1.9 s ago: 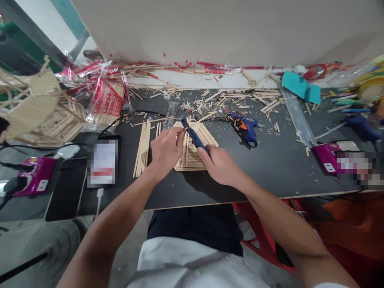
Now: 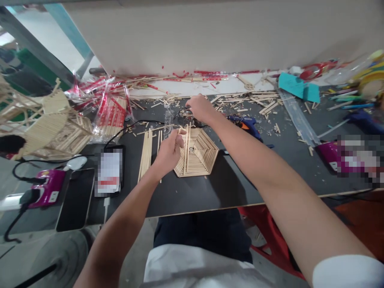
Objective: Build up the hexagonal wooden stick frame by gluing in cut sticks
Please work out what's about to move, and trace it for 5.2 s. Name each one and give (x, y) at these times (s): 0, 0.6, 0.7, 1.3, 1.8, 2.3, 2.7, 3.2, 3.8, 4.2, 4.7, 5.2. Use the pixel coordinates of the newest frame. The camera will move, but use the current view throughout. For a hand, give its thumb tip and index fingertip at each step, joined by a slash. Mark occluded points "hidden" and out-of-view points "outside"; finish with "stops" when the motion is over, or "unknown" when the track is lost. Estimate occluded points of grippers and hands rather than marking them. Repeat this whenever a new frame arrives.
short wooden stick: (179, 134) (173, 127) (175, 126) (177, 131) (177, 130) (177, 132) (177, 132) (167, 125) (179, 140) (180, 141) (179, 142) (174, 141)
short wooden stick: hidden (196, 107) (190, 120) (181, 131) (181, 130) (181, 131) (182, 131) (187, 121) (193, 119) (192, 121) (194, 119) (207, 121)
left hand: (180, 136)/(186, 136) (177, 132)/(178, 128) (178, 131)/(176, 128) (178, 134)/(179, 135) (179, 133)/(180, 134) (178, 133)/(178, 134) (178, 133)/(178, 134) (169, 129)/(170, 128) (186, 141)/(176, 151) (186, 143)/(173, 151) (180, 142)/(174, 151) (176, 141)/(174, 147)
right hand: (187, 107)/(186, 110) (195, 113)/(195, 113) (188, 127)/(190, 125) (179, 136)/(182, 136) (179, 135)/(180, 136) (178, 135)/(178, 137) (177, 135)/(178, 138) (182, 130)/(186, 130) (189, 127)/(192, 127) (187, 129)/(188, 126) (190, 126)/(190, 125) (211, 129)/(208, 128)

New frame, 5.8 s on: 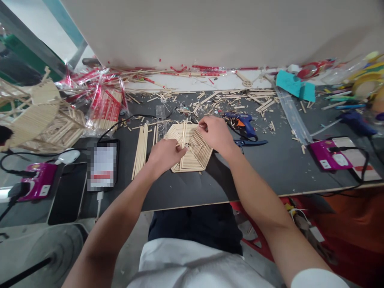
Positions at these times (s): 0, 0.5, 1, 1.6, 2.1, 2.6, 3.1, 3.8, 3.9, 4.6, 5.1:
short wooden stick: (179, 147) (177, 146) (181, 142) (178, 148) (182, 150) (185, 148) (186, 149) (186, 148) (187, 147) (191, 136) (188, 137)
long wooden stick: (184, 140) (185, 136) (190, 130) (192, 125) (193, 124) (191, 123) (189, 123) (191, 119) (192, 117) (204, 113) (201, 115)
left hand: (185, 149)/(175, 155) (179, 149)/(172, 155) (186, 143)/(182, 148) (192, 141)/(192, 149) (195, 140)/(196, 149) (194, 140)/(198, 148) (195, 140)/(198, 148) (196, 139)/(198, 147) (197, 137)/(198, 148) (206, 129)/(204, 137) (201, 129)/(201, 138)
right hand: (199, 127)/(197, 128) (191, 134)/(191, 136) (180, 132)/(181, 136) (182, 131)/(184, 133) (184, 127)/(190, 134) (184, 128)/(191, 136) (183, 128)/(190, 137) (185, 128)/(189, 137) (185, 126)/(189, 137) (197, 112)/(201, 126) (194, 113)/(195, 125)

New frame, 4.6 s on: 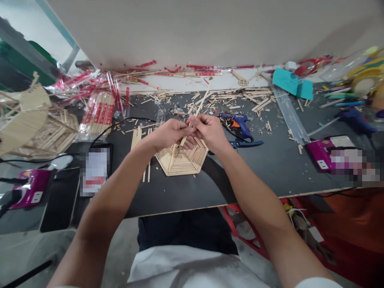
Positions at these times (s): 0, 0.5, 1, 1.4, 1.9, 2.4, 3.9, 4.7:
blue cutting pliers: (236, 145) (236, 145) (236, 145) (229, 155) (211, 158) (193, 153) (191, 152) (205, 151)
short wooden stick: (184, 139) (181, 140) (167, 150) (171, 157) (172, 158) (174, 163) (170, 164) (167, 159)
long wooden stick: (196, 116) (193, 119) (177, 126) (183, 129) (187, 129) (189, 143) (184, 145) (170, 155)
left hand: (199, 132)/(197, 140) (194, 132)/(194, 141) (176, 144)/(177, 151) (182, 151)/(181, 156) (183, 153)/(181, 158) (190, 162)/(184, 166) (186, 163)/(178, 170) (179, 154)/(176, 160)
right hand: (188, 116)/(194, 129) (185, 117)/(188, 128) (221, 150)/(224, 136) (235, 164)/(236, 145) (217, 161)/(225, 168) (201, 158)/(206, 164) (196, 157)/(207, 166) (207, 158)/(218, 161)

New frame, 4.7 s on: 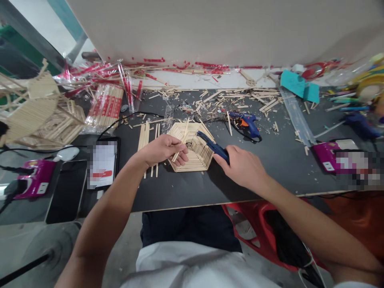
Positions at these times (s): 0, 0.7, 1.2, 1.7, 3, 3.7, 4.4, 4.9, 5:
blue cutting pliers: (215, 148) (232, 154) stops
short wooden stick: (177, 154) (176, 130) (172, 128) (171, 123) (175, 131) (175, 124) (183, 129) (181, 138) (181, 137)
long wooden stick: (179, 150) (177, 133) (173, 131) (172, 124) (177, 130) (177, 124) (187, 127) (189, 135) (189, 133)
short wooden stick offcut: (229, 123) (229, 123) (230, 121) (220, 120) (188, 131) (194, 130) (197, 126) (194, 133) (209, 120)
left hand: (189, 149)/(186, 155) (184, 129)/(183, 136) (181, 124)/(176, 131) (179, 127)/(176, 136) (192, 134)/(186, 138) (179, 127)/(181, 131) (188, 132)/(187, 133) (192, 136)/(192, 138) (190, 136)/(190, 137)
right hand: (216, 155)/(226, 158) (230, 232)/(225, 207) (231, 126)/(228, 127) (222, 130)/(222, 133) (185, 142)/(192, 143) (194, 131)/(192, 130) (193, 131)/(193, 132) (196, 132)/(198, 134) (208, 124)/(209, 126)

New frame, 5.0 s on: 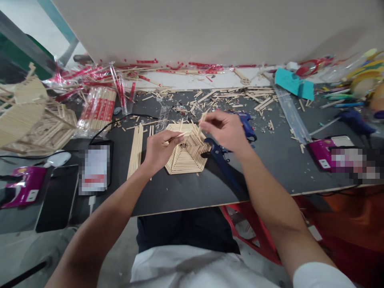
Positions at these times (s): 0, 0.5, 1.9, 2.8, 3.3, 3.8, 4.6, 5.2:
short wooden stick: (174, 139) (175, 140) (173, 135) (179, 145) (167, 135) (166, 132) (170, 138) (170, 138)
long wooden stick: (182, 135) (182, 136) (177, 129) (184, 142) (176, 128) (174, 124) (178, 128) (181, 131)
short wooden stick offcut: (202, 121) (216, 122) (217, 122) (191, 137) (194, 130) (196, 129) (181, 128) (183, 131)
left hand: (183, 138)/(184, 139) (181, 138)/(183, 140) (177, 136)/(178, 139) (188, 144)/(185, 143) (180, 138)/(176, 137) (179, 136)/(175, 135) (185, 136)/(179, 137) (185, 139)/(179, 143)
right hand: (200, 125)/(202, 127) (213, 124)/(216, 125) (213, 123)/(217, 124) (186, 144)/(190, 146) (194, 137)/(200, 137) (194, 131)/(198, 134) (181, 141)/(185, 139) (182, 144)/(186, 144)

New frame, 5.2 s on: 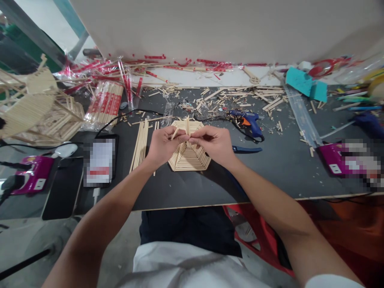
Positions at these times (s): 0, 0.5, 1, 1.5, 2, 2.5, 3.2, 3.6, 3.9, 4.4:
short wooden stick: (175, 134) (176, 134) (179, 135) (180, 140) (183, 141) (192, 133) (213, 113) (215, 112) (217, 115) (217, 123)
long wooden stick: (187, 127) (188, 130) (191, 133) (224, 118) (224, 127) (225, 123) (219, 125) (219, 125) (220, 125) (216, 126)
short wooden stick offcut: (188, 127) (191, 131) (195, 133) (227, 118) (226, 128) (227, 123) (221, 126) stops
left hand: (190, 135)/(183, 139) (195, 138)/(188, 138) (195, 139)/(189, 140) (189, 139)/(190, 138) (188, 140)/(190, 140) (200, 131)/(201, 132) (222, 118)/(220, 120) (222, 119)/(219, 122) (223, 120)/(220, 124) (170, 118)/(175, 126)
right hand: (187, 140)/(191, 140) (186, 145)/(194, 138) (190, 139)/(192, 138) (221, 119)/(222, 120) (223, 129)/(224, 130) (223, 126)/(224, 128) (217, 124)/(220, 127) (217, 125)/(220, 128) (217, 126)/(220, 128) (209, 132)/(212, 133)

